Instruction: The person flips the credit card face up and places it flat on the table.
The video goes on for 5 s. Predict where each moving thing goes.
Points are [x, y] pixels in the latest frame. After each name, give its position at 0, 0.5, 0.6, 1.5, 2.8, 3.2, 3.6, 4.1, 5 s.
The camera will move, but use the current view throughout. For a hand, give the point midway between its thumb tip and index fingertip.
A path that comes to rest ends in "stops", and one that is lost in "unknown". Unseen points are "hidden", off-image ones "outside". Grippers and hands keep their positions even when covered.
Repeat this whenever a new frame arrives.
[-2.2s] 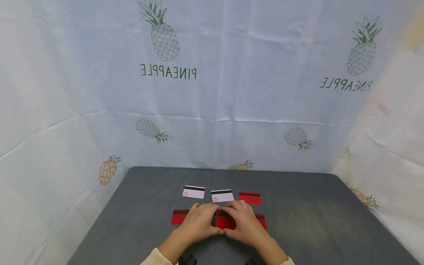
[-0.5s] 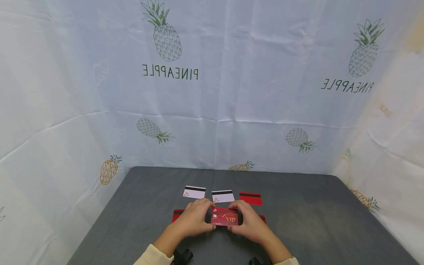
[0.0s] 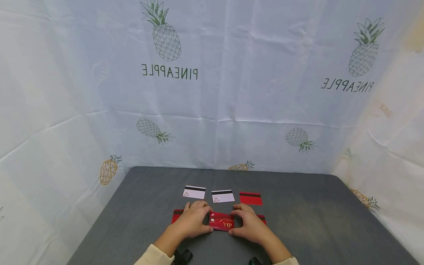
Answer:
red VIP card: [221, 222] [213, 226] stops
red VIP card: [262, 219] [262, 219] [262, 219] [252, 226] [255, 223] stops
left hand: [213, 225] [211, 226] [212, 226] [236, 223] [248, 226] [254, 228] [253, 226] stops
right hand: [229, 227] [242, 226] [248, 227] [261, 227] [260, 226] [254, 227] [255, 223] [255, 221] [260, 226]

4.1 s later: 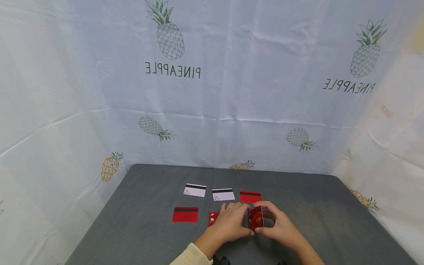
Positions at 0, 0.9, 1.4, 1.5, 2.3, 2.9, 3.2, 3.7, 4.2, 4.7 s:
left hand: [253, 225] [250, 225] [247, 226] [246, 227] [220, 214] [180, 217] [181, 219] [181, 219] [182, 219] [181, 215]
right hand: [256, 219] [260, 224] [260, 227] [259, 228] [260, 228] [258, 228] [236, 218] [193, 219] stops

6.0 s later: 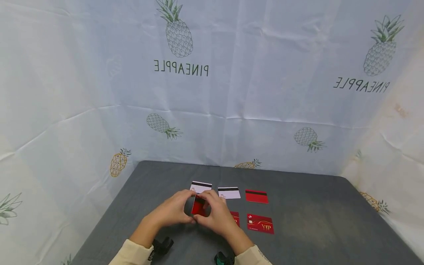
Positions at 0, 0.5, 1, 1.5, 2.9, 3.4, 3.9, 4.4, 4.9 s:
red VIP card: [198, 206] [197, 206] [195, 208] [195, 215] stops
white floral card: [201, 187] [201, 187] [201, 187] [201, 187] [201, 187] [201, 189] [196, 196] [195, 196] [198, 193]
left hand: [195, 210] [196, 211] [191, 212] [189, 218] [191, 188] [193, 190] [188, 199] [189, 199] [191, 195]
right hand: [194, 209] [195, 208] [198, 212] [197, 216] [197, 219] [196, 220] [203, 205] [204, 198] [206, 197]

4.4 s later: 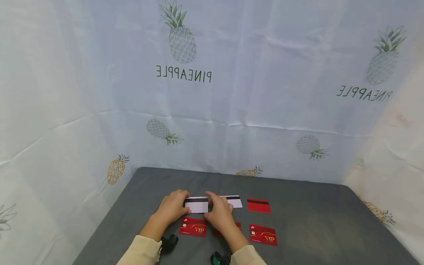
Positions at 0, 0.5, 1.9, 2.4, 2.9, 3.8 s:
white floral card: [196, 205] [199, 201] [204, 201] [202, 202] [200, 199] [200, 207]
left hand: [189, 207] [191, 203] [199, 207] [194, 207] [190, 204] [188, 209]

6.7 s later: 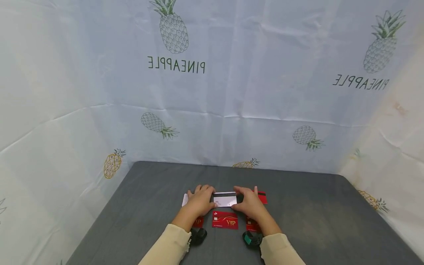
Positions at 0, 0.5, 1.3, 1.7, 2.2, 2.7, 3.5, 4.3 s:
white floral card: [225, 199] [225, 198] [229, 194] [229, 192] [225, 191] [223, 195] [226, 201] [234, 201]
left hand: [216, 201] [216, 200] [224, 195] [224, 197] [223, 196] [217, 198] unknown
right hand: [232, 199] [232, 200] [225, 196] [225, 194] [225, 192] [228, 199] [228, 205] [261, 203]

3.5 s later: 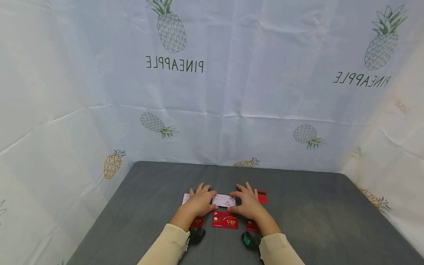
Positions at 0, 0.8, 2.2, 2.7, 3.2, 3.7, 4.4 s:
red-backed card with red circle on white front: [262, 197] [256, 198] [249, 202] [250, 201] [247, 198] stops
right hand: [228, 205] [261, 203] [251, 205] [245, 203] [245, 199] [250, 198] [250, 200]

